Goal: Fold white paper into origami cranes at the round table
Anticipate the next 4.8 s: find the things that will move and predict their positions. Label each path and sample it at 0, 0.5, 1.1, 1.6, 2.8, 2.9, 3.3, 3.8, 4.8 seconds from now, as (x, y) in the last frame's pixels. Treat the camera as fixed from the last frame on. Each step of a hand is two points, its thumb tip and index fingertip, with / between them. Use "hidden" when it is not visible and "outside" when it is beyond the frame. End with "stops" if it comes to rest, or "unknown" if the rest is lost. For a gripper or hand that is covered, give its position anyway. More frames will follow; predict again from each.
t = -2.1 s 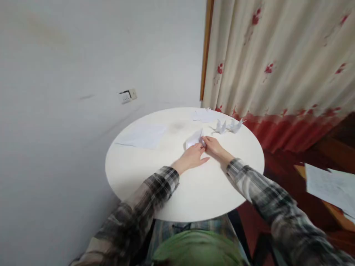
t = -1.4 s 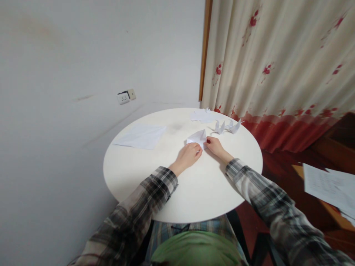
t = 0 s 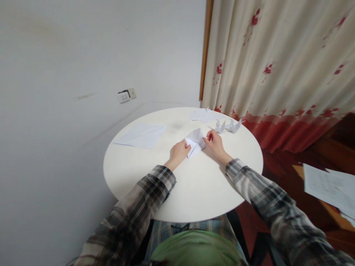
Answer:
left hand: (189, 146)/(187, 149) (191, 147)/(188, 151) (192, 149)/(189, 151) (193, 147)/(189, 151) (193, 146)/(191, 154) (194, 145)/(191, 154) (194, 146)/(192, 153) (193, 146)/(193, 153) (190, 141)/(190, 144)
right hand: (204, 139)/(206, 138) (197, 149)/(196, 151) (195, 152)/(194, 153) (196, 153)/(192, 155) (195, 152)/(194, 154) (195, 152)/(193, 154) (194, 154)/(192, 156) (195, 152)/(193, 155) (196, 150)/(195, 150)

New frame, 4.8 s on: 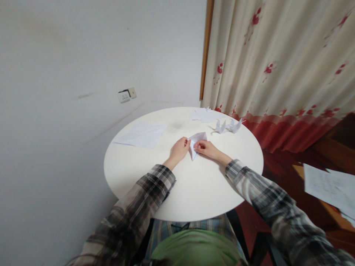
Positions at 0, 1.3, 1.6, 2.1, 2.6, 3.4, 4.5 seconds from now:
left hand: (190, 141)/(190, 143) (191, 143)/(193, 147) (192, 143)/(194, 146) (193, 147)/(196, 143) (191, 143)/(195, 142) (195, 147)/(198, 145) (197, 151)/(197, 147)
right hand: (196, 150)/(195, 149) (197, 148)/(194, 146) (198, 148)/(194, 146) (199, 147)/(194, 145) (200, 148)/(194, 145) (202, 146)/(199, 144) (202, 145)/(201, 144)

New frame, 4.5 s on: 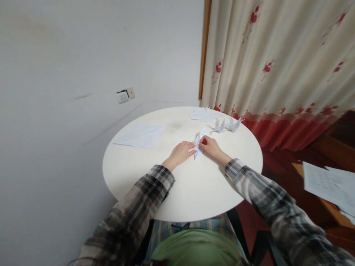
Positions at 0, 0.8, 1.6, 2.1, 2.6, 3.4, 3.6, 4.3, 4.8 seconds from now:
left hand: (196, 151)/(197, 147) (196, 157)/(196, 147) (196, 156)/(196, 146) (193, 150)/(194, 145) (191, 149)/(194, 146) (191, 150)/(194, 147) (192, 150)/(195, 148) (189, 150)/(187, 154) (188, 151)/(187, 155)
right hand: (201, 144)/(201, 143) (201, 147)/(202, 146) (201, 147)/(202, 146) (199, 148)/(197, 148) (197, 156)/(191, 154) (193, 160)/(188, 157) (193, 158)/(188, 157) (193, 161)/(188, 157) (192, 162)/(187, 159)

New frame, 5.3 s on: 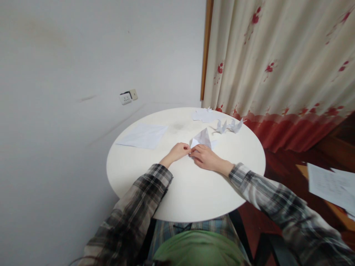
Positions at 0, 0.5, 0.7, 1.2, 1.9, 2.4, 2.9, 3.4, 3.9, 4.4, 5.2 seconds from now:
left hand: (189, 151)/(189, 155) (190, 151)/(189, 156) (190, 151)/(188, 156) (190, 151)/(188, 156) (190, 151)/(189, 155) (194, 152)/(191, 153) (195, 152)/(191, 153) (192, 153)/(190, 154) (192, 153)/(190, 154) (192, 153)/(190, 154) (194, 152)/(190, 135)
right hand: (195, 160)/(190, 158) (195, 160)/(189, 158) (195, 160)/(189, 158) (195, 161)/(189, 159) (195, 161)/(189, 160) (203, 159)/(194, 158) (201, 157)/(194, 159) (197, 160)/(191, 158) (195, 163)/(190, 160) stops

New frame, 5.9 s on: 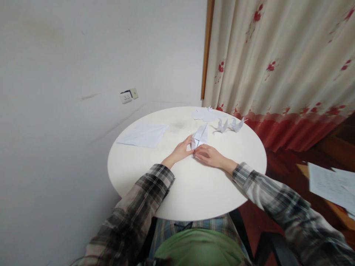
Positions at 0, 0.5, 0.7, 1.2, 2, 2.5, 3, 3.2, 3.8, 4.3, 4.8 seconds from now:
partly folded white origami paper: (199, 139) (199, 139) (198, 139) (199, 139) (198, 140) (198, 140) (198, 141) (198, 141) (198, 143) (197, 144) (197, 146)
right hand: (197, 156)/(194, 157) (195, 163)/(191, 158) (195, 164)/(191, 159) (195, 165)/(191, 159) (200, 146)/(198, 147) (198, 151)/(195, 149) (199, 152)/(195, 151) (199, 152)/(195, 151) (199, 153)/(194, 150) (200, 151)/(195, 150) (198, 152)/(195, 153)

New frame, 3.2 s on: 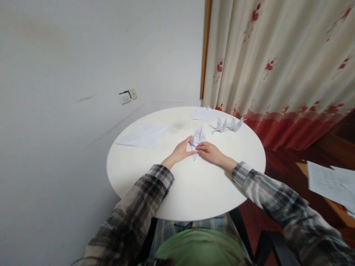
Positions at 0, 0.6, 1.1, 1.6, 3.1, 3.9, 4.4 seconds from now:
partly folded white origami paper: (197, 141) (197, 143) (197, 144) (196, 146) (197, 147) (197, 148) (200, 151)
left hand: (197, 153)/(194, 137) (197, 155)/(194, 137) (197, 155)/(195, 137) (195, 152)/(194, 140) (194, 150)/(192, 148) (196, 152)/(191, 150) (197, 153)/(192, 152)

